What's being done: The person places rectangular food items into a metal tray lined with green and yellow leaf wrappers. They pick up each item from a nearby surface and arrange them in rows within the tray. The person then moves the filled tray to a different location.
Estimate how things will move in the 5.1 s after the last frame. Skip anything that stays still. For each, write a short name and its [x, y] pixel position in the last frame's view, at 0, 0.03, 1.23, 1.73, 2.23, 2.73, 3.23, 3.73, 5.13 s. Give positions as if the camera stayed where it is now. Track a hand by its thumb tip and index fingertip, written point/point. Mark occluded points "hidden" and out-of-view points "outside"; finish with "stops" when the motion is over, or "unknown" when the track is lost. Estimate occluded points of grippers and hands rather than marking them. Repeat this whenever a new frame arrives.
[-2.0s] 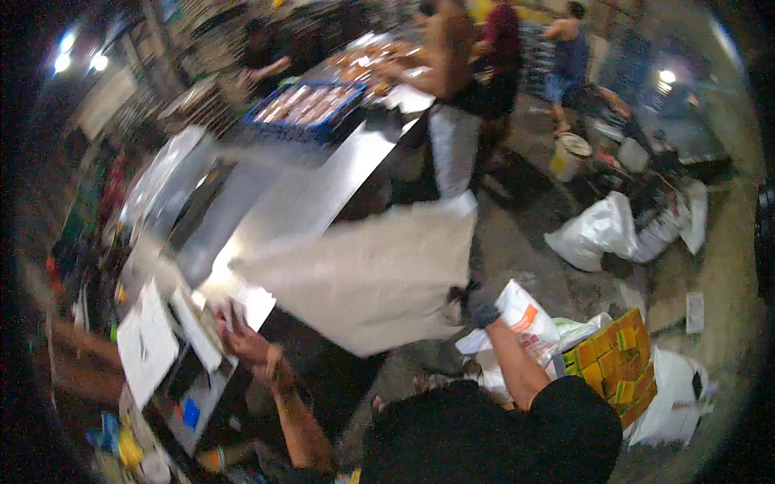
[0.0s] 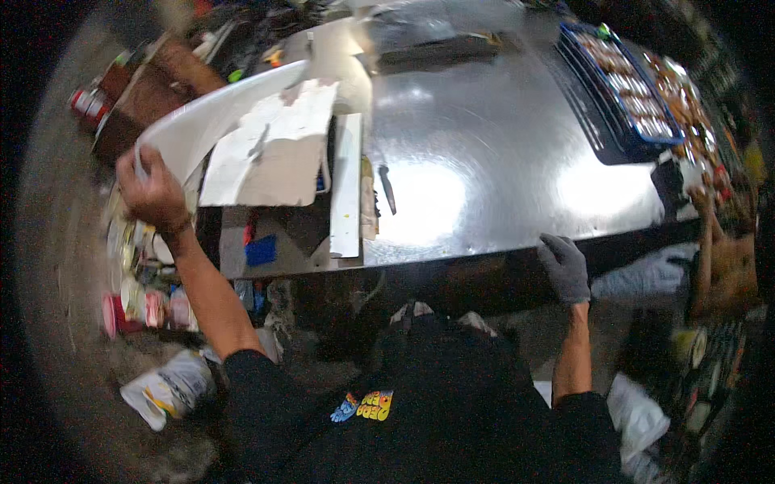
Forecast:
white paper sheet: [200, 115] [214, 114] [254, 153] stops
left hand: [145, 144]/[136, 148] [163, 149]/[154, 152] [414, 298]/[402, 273] [392, 402]/[387, 408] [386, 338]/[352, 323] [408, 359]/[401, 361] [428, 285]/[396, 280] [433, 286]/[399, 290] [453, 195]/[435, 194]
right hand: [544, 246]/[545, 232] [540, 249]/[542, 235] [506, 228]/[502, 223] [415, 209]/[419, 180] [356, 344]/[339, 337] [348, 290]/[334, 278] [468, 79]/[464, 77] [491, 31]/[490, 30] [467, 31]/[467, 31]

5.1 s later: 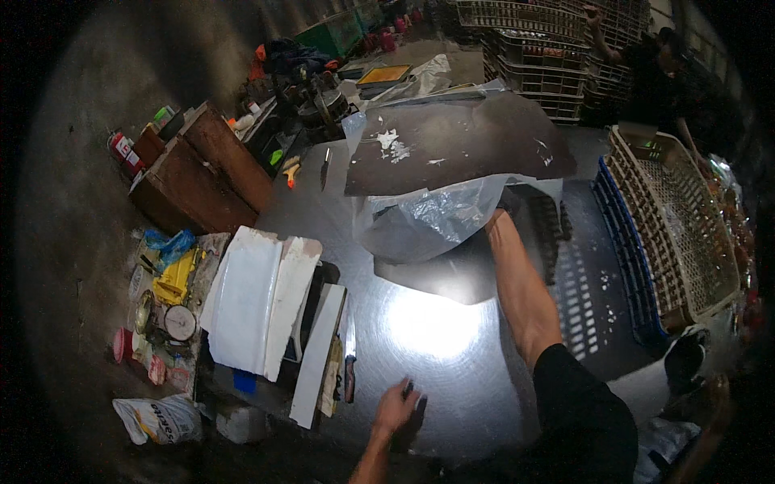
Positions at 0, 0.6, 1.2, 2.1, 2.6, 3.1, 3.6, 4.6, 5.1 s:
dark board with white patches: [458, 145] [457, 175] [473, 192] [486, 344] [488, 356] [494, 354] [479, 380] [493, 135] [502, 304]
clear plastic sheet: [436, 212] [450, 258] [463, 273] [448, 436] [464, 455] [464, 455] [464, 455] [479, 334] [459, 448]
left hand: [420, 390]/[408, 379] [390, 247]/[406, 237] [403, 266]/[418, 267] [414, 420]/[417, 415] [334, 433]/[341, 429] [366, 391]/[365, 381] [359, 429]/[359, 422] [221, 216]/[244, 211] [347, 378]/[347, 368]
right hand: [484, 182]/[486, 179] [486, 234]/[483, 231] [563, 243]/[558, 240] [563, 425]/[559, 423] [617, 407]/[612, 405] [602, 377]/[605, 371] [583, 423]/[584, 416] [736, 204]/[730, 182] [643, 371]/[650, 352]

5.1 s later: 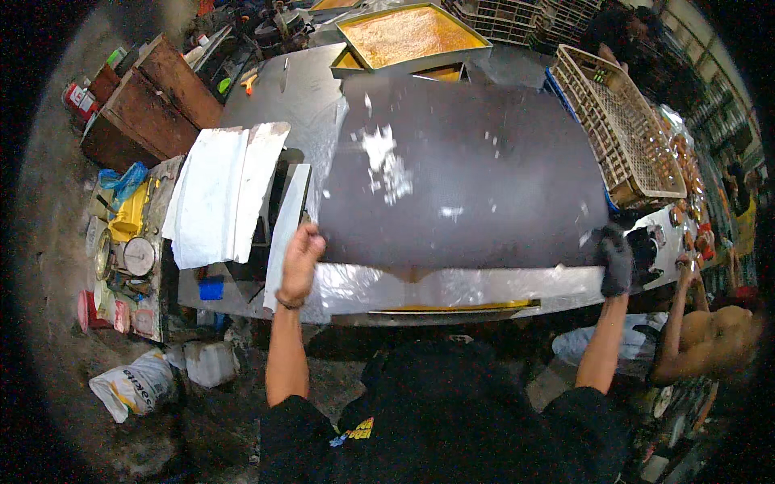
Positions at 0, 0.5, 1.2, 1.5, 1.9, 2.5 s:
dark board with white patches: [460, 175] [458, 237] [454, 218] [447, 227] [452, 227] [457, 215]
clear plastic sheet: [448, 288] [444, 323] stops
left hand: [322, 237]/[321, 229] [345, 293]/[343, 287] [331, 281]/[329, 275] [337, 285]/[334, 281] [337, 281]/[330, 269] [350, 348]/[346, 353]
right hand: [603, 240]/[606, 225] [565, 287]/[568, 272] [571, 259]/[569, 251] [554, 259]/[555, 252] [577, 291]/[586, 282] [452, 319]/[455, 316]

